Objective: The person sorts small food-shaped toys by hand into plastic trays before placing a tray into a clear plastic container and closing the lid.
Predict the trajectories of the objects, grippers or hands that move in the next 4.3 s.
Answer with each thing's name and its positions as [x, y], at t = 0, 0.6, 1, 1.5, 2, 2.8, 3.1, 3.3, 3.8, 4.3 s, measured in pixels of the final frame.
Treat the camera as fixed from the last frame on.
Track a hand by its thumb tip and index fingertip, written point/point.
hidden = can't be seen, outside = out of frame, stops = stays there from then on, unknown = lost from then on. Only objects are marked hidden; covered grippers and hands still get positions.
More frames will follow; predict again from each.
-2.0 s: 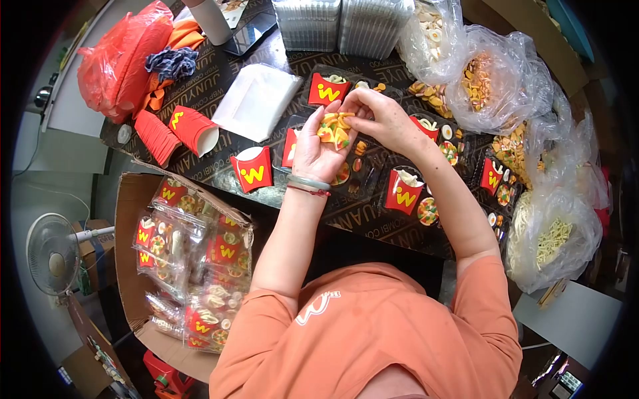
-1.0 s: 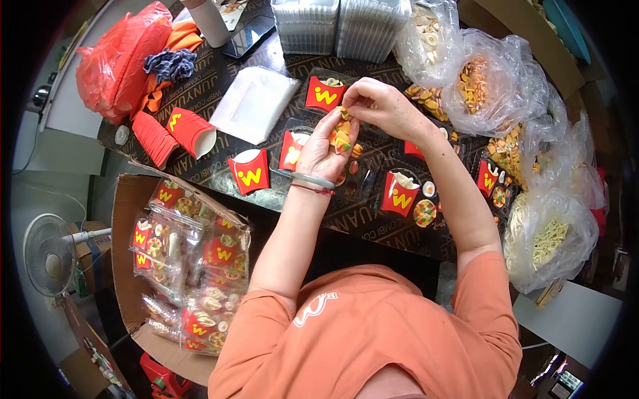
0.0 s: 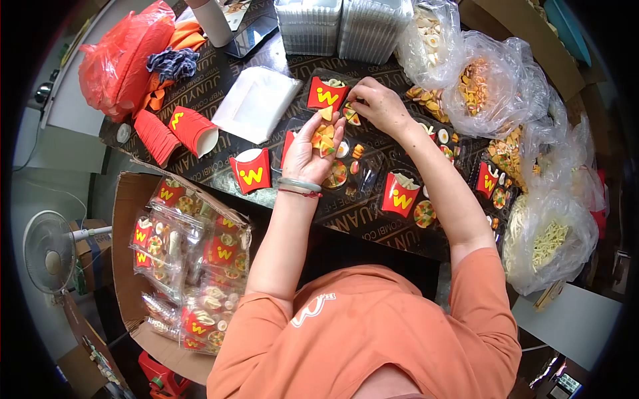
handful of toy pizza slices: [324, 138] [331, 138] [320, 135] [328, 137] [321, 134] [327, 130] [315, 128] [308, 129] [305, 131] [302, 130]
toy pizza slice: [326, 114] [351, 106] [350, 110] hidden hidden hidden hidden hidden hidden hidden
toy pizza slice: hidden hidden hidden [339, 117] [362, 111] [361, 105] [360, 104] [360, 107] [360, 107] hidden
left hand: [316, 114]/[326, 111] [324, 114]/[335, 110] [310, 111]/[323, 108] [316, 112]/[330, 107] [307, 112]/[323, 105] [311, 111]/[325, 106] [297, 112]/[312, 106] [291, 115]/[306, 106] [287, 117]/[301, 108] [284, 116]/[298, 107]
right hand: [354, 102]/[355, 95] [356, 102]/[351, 99] [360, 116]/[360, 110] [344, 120]/[347, 112] [369, 113]/[369, 109] [365, 104]/[369, 102] [364, 100]/[370, 100] [364, 106]/[370, 103] [372, 111]/[362, 104] [380, 142]/[377, 119]

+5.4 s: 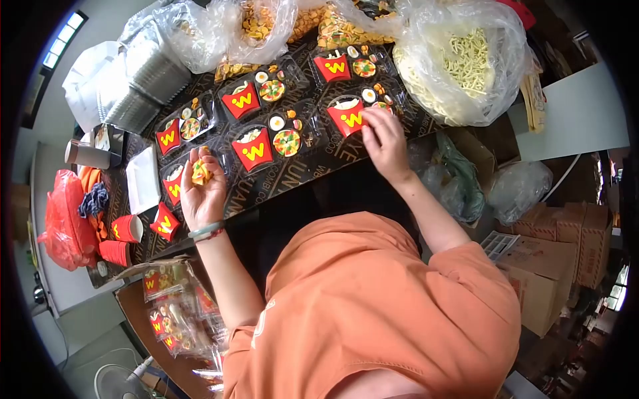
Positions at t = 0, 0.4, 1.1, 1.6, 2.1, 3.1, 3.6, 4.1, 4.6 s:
handful of toy pizza slices: [202, 173] [209, 168] [228, 155] [242, 158] [264, 161] [264, 161] [264, 162] [261, 162] [272, 145]
left hand: [186, 163]/[192, 148] [193, 160]/[201, 146] [212, 144]/[221, 133] [227, 147]/[237, 139] [251, 147]/[262, 143] [249, 149]/[262, 143] [249, 149]/[262, 144] [246, 150]/[260, 144] [255, 131]/[273, 122]
right hand: [367, 127]/[366, 114] [393, 120]/[394, 101] [393, 121]/[395, 104] [346, 114]/[344, 106] [295, 125]/[304, 121] [302, 123]/[301, 120] [318, 137]/[309, 128] [313, 165]/[298, 141] [312, 148]/[306, 123]

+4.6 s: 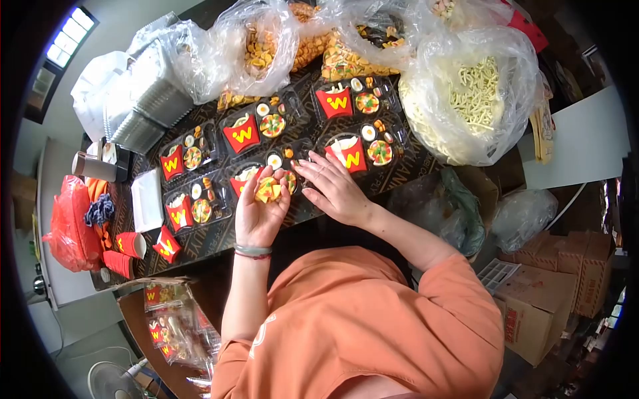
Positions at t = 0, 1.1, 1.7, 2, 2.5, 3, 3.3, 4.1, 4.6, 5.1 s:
bunch of toy ice cream cones: hidden hidden hidden hidden [443, 17] outside [371, 63] [278, 125] [277, 129] [269, 137]
pink toy ice cream cone: hidden hidden hidden hidden hidden outside [378, 38] [287, 98] [287, 103] [273, 112]
left hand: [251, 175]/[269, 166] [370, 17]/[372, 16] [369, 16]/[371, 18] [370, 17]/[372, 19] [371, 20]/[376, 22] [390, 9]/[389, 8] [339, 59]/[348, 57] [203, 127]/[197, 133] [224, 115]/[228, 122] [191, 197]/[193, 196]
right hand: [307, 195]/[301, 168] [442, 15]/[445, 9] [426, 24]/[424, 22] [424, 27]/[425, 24] [432, 19]/[436, 17] outside [371, 66]/[346, 57] [268, 120]/[262, 110] [269, 124]/[260, 118] [251, 137]/[251, 122]

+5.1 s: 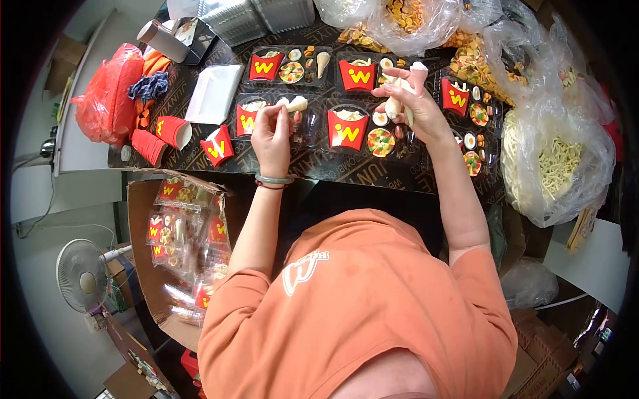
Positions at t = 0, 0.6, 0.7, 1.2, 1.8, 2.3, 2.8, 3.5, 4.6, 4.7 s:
bunch of toy ice cream cones: [401, 96] [411, 107] [411, 113] [471, 111] [488, 115] hidden hidden hidden hidden hidden
cream toy ice cream cone: [294, 105] [311, 116] stops
cream toy ice cream cone: hidden hidden hidden hidden [467, 117] [424, 96] [406, 135] [411, 136] stops
pink toy ice cream cone: [418, 77] [421, 93] [421, 97] [482, 101] [497, 112] [509, 131] [491, 148] [489, 155] stops
pale green toy ice cream cone: hidden hidden hidden hidden hidden hidden hidden [511, 155] [497, 114] [497, 114]
left hand: [285, 109]/[286, 108] [372, 110]/[370, 104] [389, 100]/[394, 103] [419, 70]/[419, 64] [472, 114]/[463, 107] [433, 104]/[427, 100] [425, 130]/[409, 125] [430, 129]/[416, 122] [425, 164]/[422, 162] [432, 172]/[429, 170]
right hand: [389, 86]/[387, 72] [397, 109]/[391, 91] [398, 114]/[389, 96] [461, 105]/[453, 91] [480, 105]/[477, 102] [498, 132]/[495, 128] [496, 162]/[506, 163] [509, 155]/[509, 142] [504, 120]/[504, 118] [504, 138]/[502, 133]

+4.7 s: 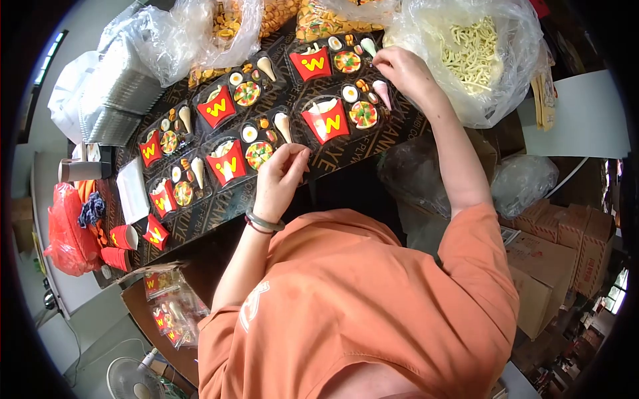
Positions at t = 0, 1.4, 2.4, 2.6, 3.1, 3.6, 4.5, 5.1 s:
stack of clear plastic lids: hidden hidden [82, 119] [83, 120] [78, 177] [140, 198] [133, 210] [142, 231]
left hand: [307, 156]/[306, 155] [477, 242]/[488, 224] [144, 189]/[154, 180] [133, 187]/[141, 178] [89, 198]/[94, 171] [128, 209]/[134, 176] [140, 219]/[141, 202] [129, 245]/[126, 230]
right hand: [381, 67]/[377, 63] [479, 189]/[463, 166] [98, 122]/[97, 117] [94, 120]/[95, 117] [96, 169]/[93, 165] [150, 218]/[153, 202] [153, 228]/[130, 224] [161, 126]/[154, 116]

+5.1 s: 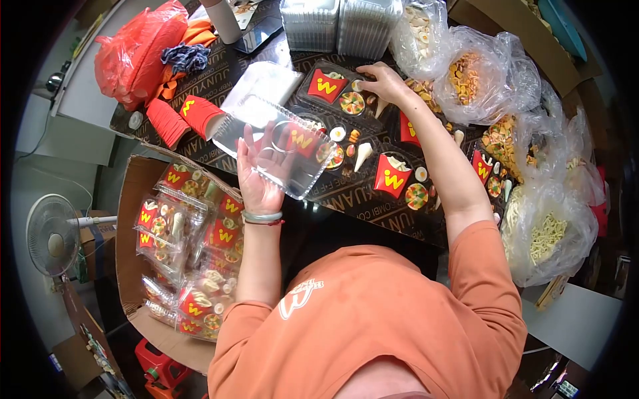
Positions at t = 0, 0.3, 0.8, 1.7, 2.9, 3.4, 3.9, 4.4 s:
stack of clear plastic lids: [274, 146] [315, 146] [353, 165] [331, 149] [396, 183] [396, 185] [397, 178] [348, 163]
clear plastic lid: hidden hidden hidden [437, 137] [443, 149] stops
left hand: [240, 141]/[252, 125] [281, 134]/[307, 118] [319, 146]/[344, 127] [298, 138]/[312, 125] [369, 164]/[391, 151] [368, 168]/[394, 155] [368, 166]/[398, 159] [317, 151]/[339, 133]
right hand: [360, 84]/[358, 69] [308, 167]/[313, 155] [354, 173]/[353, 174] [448, 124]/[435, 104] [390, 195]/[386, 194] [385, 195]/[381, 195] [380, 194]/[385, 185] [484, 133]/[476, 121]

